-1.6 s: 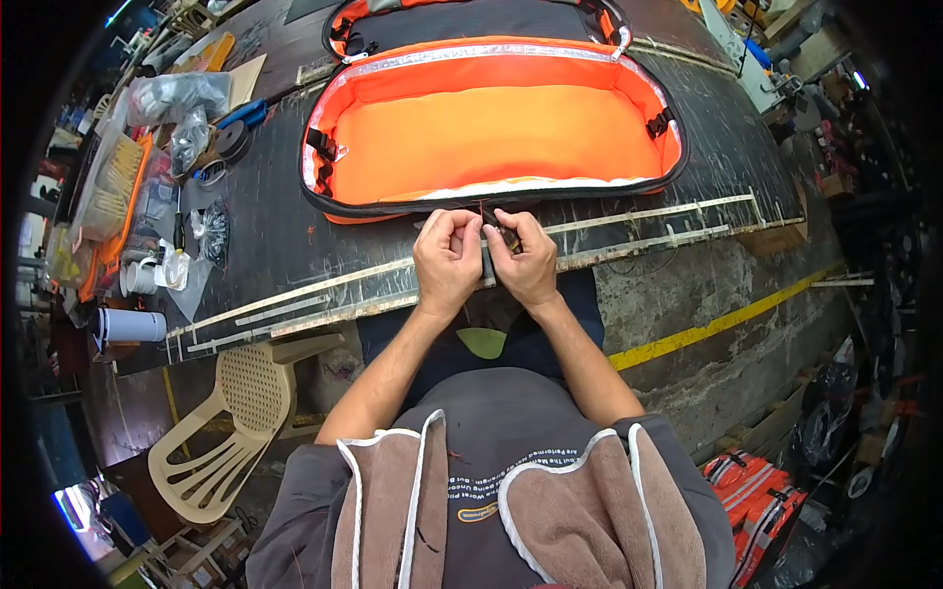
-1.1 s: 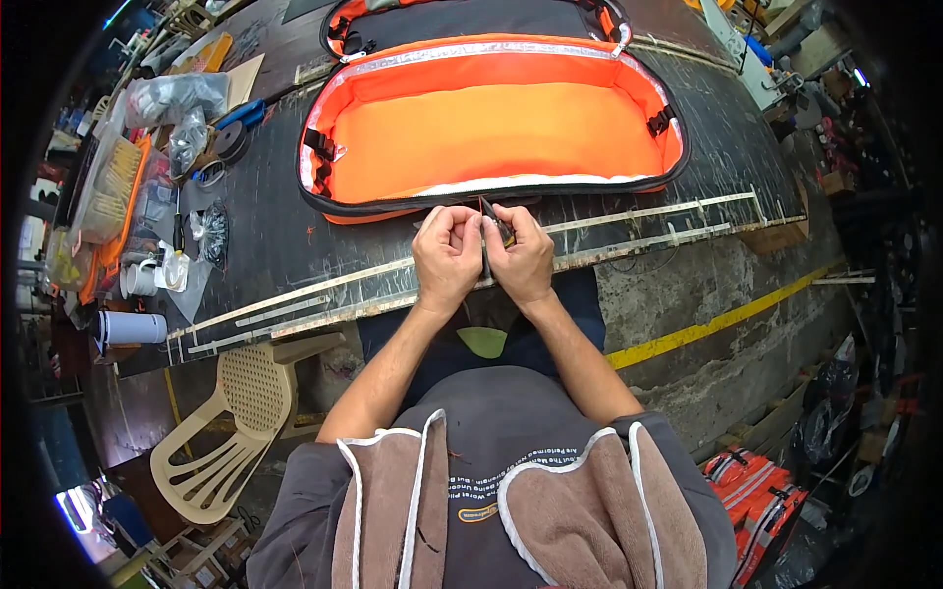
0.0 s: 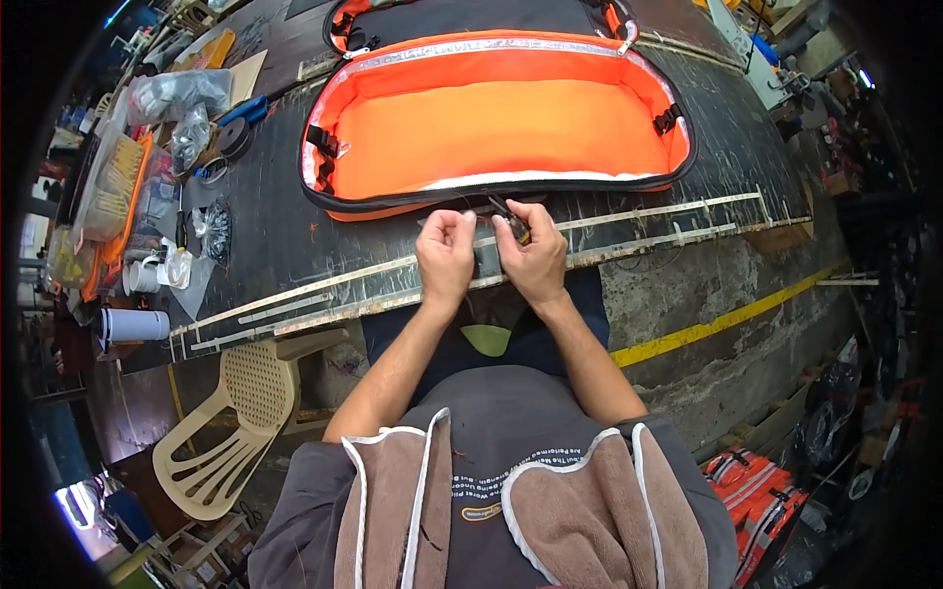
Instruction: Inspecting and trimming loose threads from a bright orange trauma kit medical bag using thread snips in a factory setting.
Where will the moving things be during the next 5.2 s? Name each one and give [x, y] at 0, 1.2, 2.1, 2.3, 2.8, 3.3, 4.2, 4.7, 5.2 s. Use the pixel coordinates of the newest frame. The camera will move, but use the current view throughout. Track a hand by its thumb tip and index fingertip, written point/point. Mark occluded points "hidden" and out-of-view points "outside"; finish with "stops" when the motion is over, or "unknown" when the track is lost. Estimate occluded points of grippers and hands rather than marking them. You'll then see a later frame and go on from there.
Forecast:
orange trauma kit bag: [492, 87] [492, 87] [488, 85] [489, 85] [499, 88] [489, 106] [468, 126] [473, 126] [477, 126]
black thread snips: [511, 221] [468, 216] [534, 214] [545, 210] [606, 216] [684, 219] [622, 256] [619, 261] [619, 264]
left hand: [473, 212]/[470, 219] [447, 218]/[448, 220] [474, 189]/[482, 200] [482, 189]/[487, 195] [445, 216]/[447, 229] [366, 253]/[363, 264] [578, 242]/[576, 232] [579, 245]/[580, 241] [592, 267]/[585, 225]
right hand: [500, 218]/[511, 206] [456, 214]/[466, 205] [505, 197]/[516, 203] [518, 190]/[528, 198] [583, 187]/[592, 197] [667, 202]/[663, 208] [600, 248]/[595, 252] [596, 252]/[592, 254] [607, 262]/[617, 252]

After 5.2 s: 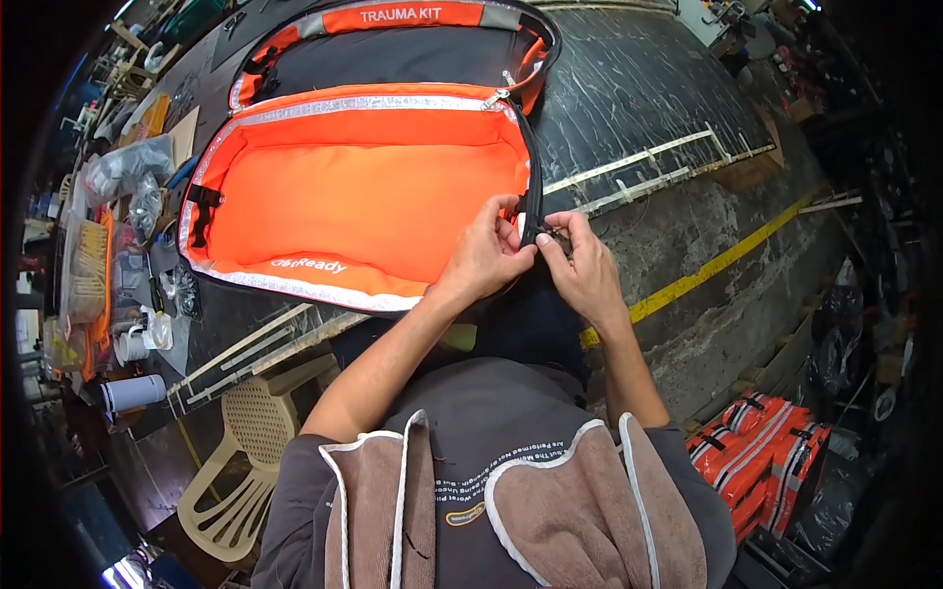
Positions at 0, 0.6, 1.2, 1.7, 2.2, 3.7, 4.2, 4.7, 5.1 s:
black thread snips: [557, 237] [554, 242] [550, 240] [548, 238] [548, 238] [554, 247] [546, 250] [536, 249] [536, 248]
left hand: [530, 246]/[515, 205] [534, 248]/[520, 227] [539, 249]/[522, 229] [538, 250]/[522, 231] [536, 251]/[522, 231] [521, 236]/[517, 231] [514, 240]/[510, 237] stops
right hand: [543, 238]/[552, 226] [549, 247]/[560, 233] [548, 247]/[560, 233] [547, 245]/[560, 233] [548, 246]/[559, 230] [547, 252]/[558, 235] [537, 253]/[547, 239] stops

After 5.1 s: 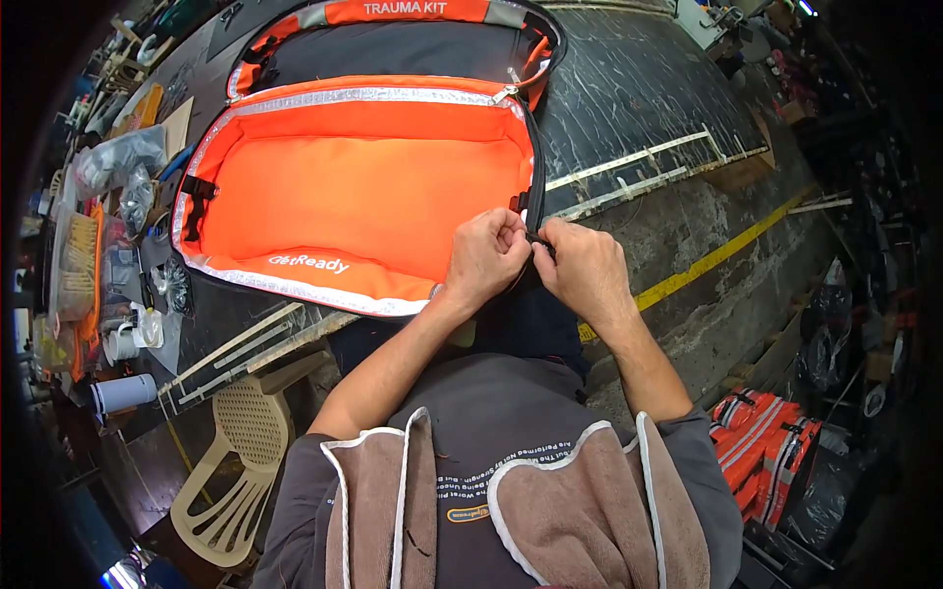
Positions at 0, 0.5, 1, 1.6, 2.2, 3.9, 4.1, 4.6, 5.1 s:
orange trauma kit bag: [373, 133] [372, 131] [366, 130] [357, 143] [336, 176] stops
black thread snips: [542, 243] [579, 247] [589, 243] [532, 210] [474, 181] [500, 199] [516, 190] [468, 204] [527, 194]
left hand: [519, 233]/[514, 231] [524, 235]/[519, 232] [441, 254]/[435, 272] [423, 344]/[408, 330] [410, 245]/[405, 234] [444, 218]/[449, 227] [457, 228]/[452, 233] [452, 270]/[442, 266] [459, 243]/[456, 226]
right hand: [538, 248]/[553, 241] [569, 245]/[582, 237] [564, 236]/[589, 243] [518, 130]/[523, 139] [467, 184]/[468, 173] [489, 205]/[498, 184] [504, 189]/[510, 175] [463, 204]/[465, 196] [509, 191]/[530, 219]

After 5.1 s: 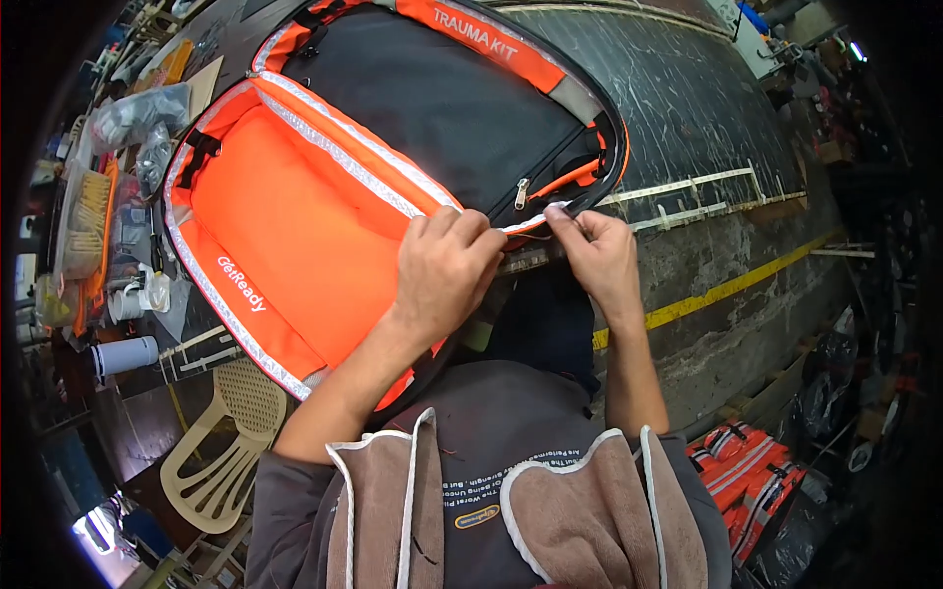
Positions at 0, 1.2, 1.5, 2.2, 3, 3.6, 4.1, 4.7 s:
orange trauma kit bag: [362, 174] [373, 178] [373, 178] [378, 178] stops
black thread snips: [569, 215] [548, 240] [544, 238] [531, 231] [519, 235] [519, 238] stops
left hand: [491, 257]/[491, 240] [515, 252]/[487, 246] [508, 248]/[491, 248] [503, 251]/[498, 252] unknown
right hand: [550, 209]/[567, 241] [526, 229]/[513, 233] [524, 230]/[513, 238] [547, 237]/[559, 224] [538, 244]/[539, 229] stops

